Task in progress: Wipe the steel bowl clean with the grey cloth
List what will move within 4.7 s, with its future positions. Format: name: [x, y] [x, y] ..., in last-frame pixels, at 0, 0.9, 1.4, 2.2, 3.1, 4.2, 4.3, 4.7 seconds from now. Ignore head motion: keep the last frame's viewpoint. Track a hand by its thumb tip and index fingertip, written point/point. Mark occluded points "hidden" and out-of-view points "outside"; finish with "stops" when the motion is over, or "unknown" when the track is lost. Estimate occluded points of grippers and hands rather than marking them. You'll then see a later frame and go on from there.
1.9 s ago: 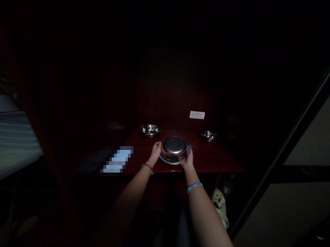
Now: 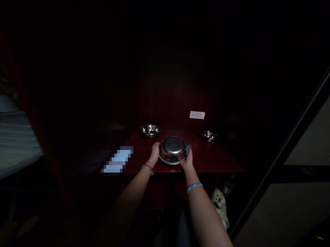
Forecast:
steel bowl: [173, 150] [173, 150] [173, 150] [174, 150] [173, 150] [177, 146] stops
left hand: [160, 142]/[161, 145] [160, 142]/[161, 144] [160, 142]/[162, 144] [161, 142]/[162, 144] [160, 142]/[161, 144] [162, 141]/[163, 142] [163, 142]/[164, 142] [163, 141]/[165, 138]

